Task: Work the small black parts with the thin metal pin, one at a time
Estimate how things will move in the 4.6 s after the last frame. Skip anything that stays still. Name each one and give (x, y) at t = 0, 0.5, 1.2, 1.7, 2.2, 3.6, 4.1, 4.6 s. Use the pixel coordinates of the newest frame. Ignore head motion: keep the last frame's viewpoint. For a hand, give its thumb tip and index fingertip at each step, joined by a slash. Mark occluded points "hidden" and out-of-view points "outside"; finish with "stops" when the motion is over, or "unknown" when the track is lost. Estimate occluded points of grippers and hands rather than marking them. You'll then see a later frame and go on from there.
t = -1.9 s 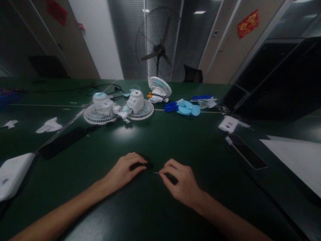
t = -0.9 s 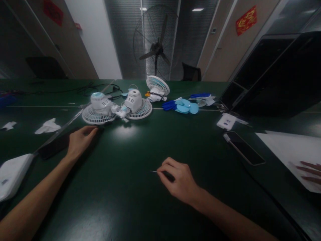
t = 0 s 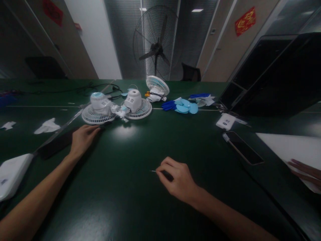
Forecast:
small black part with green circuit board: (100, 129) (102, 129) (107, 133) (143, 165) (145, 171) (111, 135) stops
left hand: (100, 130)/(99, 127) (103, 130)/(102, 127) (110, 132)/(108, 131) (146, 167)/(149, 164) (150, 177)/(150, 173) (112, 136)/(114, 132) (106, 139)/(105, 137) (112, 134)/(111, 132)

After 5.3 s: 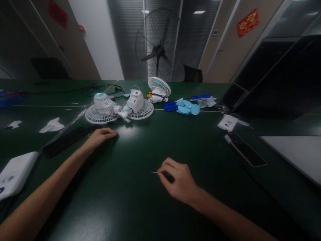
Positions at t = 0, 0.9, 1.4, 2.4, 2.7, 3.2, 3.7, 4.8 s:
thin metal pin tool with black handle: (164, 174) (164, 173) (166, 166) (169, 162) stops
small black part with green circuit board: (115, 135) (147, 168) (150, 168) (150, 159) (123, 138) (108, 132) stops
left hand: (117, 134)/(116, 135) (148, 172)/(153, 167) (149, 175)/(156, 163) (144, 166)/(153, 162) (123, 141)/(127, 137) (103, 134)/(107, 128) (105, 132)/(104, 131) (107, 131)/(107, 130)
right hand: (160, 173)/(158, 175) (162, 172)/(159, 173) (164, 165)/(161, 167) (167, 161)/(164, 164) stops

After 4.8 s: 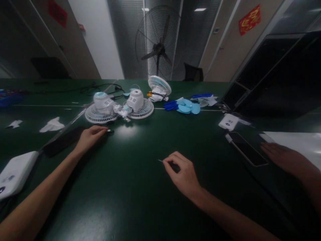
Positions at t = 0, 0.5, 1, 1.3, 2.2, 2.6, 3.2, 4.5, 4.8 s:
thin metal pin tool with black handle: (169, 163) (169, 164) (168, 164) (168, 165) (168, 165) (168, 164) (168, 165) (164, 174) (164, 174)
small black part with green circuit board: (109, 132) (111, 132) (112, 132) (117, 134) (122, 142) (122, 144) (122, 142) (146, 171) (147, 171)
left hand: (107, 130)/(107, 129) (112, 133)/(112, 130) (113, 132)/(114, 130) (117, 136)/(120, 131) (121, 146)/(127, 140) (120, 145)/(126, 142) (120, 145)/(126, 142) (149, 176)/(155, 167) (149, 176)/(155, 167)
right hand: (167, 163)/(164, 165) (166, 162)/(164, 165) (167, 162)/(163, 165) (166, 163)/(163, 166) (166, 163)/(163, 166) (166, 163)/(163, 166) (165, 163)/(163, 166) (162, 173)/(159, 174) (162, 173)/(160, 175)

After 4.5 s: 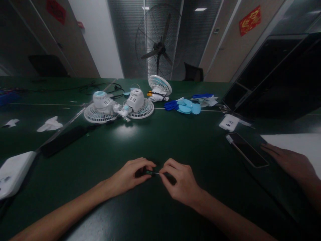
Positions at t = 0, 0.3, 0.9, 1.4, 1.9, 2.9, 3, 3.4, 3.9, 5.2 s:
small black part with green circuit board: (147, 172) (147, 172) (150, 174) (139, 160) (113, 132) (112, 133) (112, 133) (113, 133) (114, 132) (133, 153)
left hand: (149, 177)/(156, 168) (149, 178)/(156, 168) (150, 182)/(158, 168) (135, 161)/(141, 159) (111, 135)/(111, 129) (108, 132)/(106, 130) (109, 132)/(108, 128) (112, 134)/(112, 130) (112, 133)/(113, 129) (136, 155)/(133, 158)

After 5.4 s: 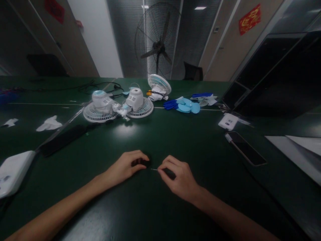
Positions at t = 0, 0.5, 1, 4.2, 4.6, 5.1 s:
small black part with green circuit board: (144, 163) (148, 169) (148, 173) (104, 132) stops
left hand: (146, 167)/(149, 163) (148, 173)/(154, 169) (149, 177)/(155, 173) (102, 133)/(103, 128) (101, 133)/(103, 129) (103, 135)/(105, 130)

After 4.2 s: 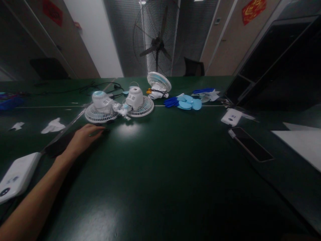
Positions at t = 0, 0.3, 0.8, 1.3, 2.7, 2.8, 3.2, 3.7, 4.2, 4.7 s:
small black part with green circuit board: (105, 132) (106, 131) (106, 132) (111, 134) (151, 169) (152, 169) (152, 171) (151, 174) (153, 173) (119, 134)
left hand: (104, 133)/(104, 128) (102, 133)/(104, 130) (104, 135)/(106, 130) (109, 136)/(112, 133) (152, 175)/(158, 165) (152, 174)/(157, 168) (154, 177)/(158, 173) (153, 177)/(157, 174) (152, 177)/(157, 174) (121, 135)/(122, 133)

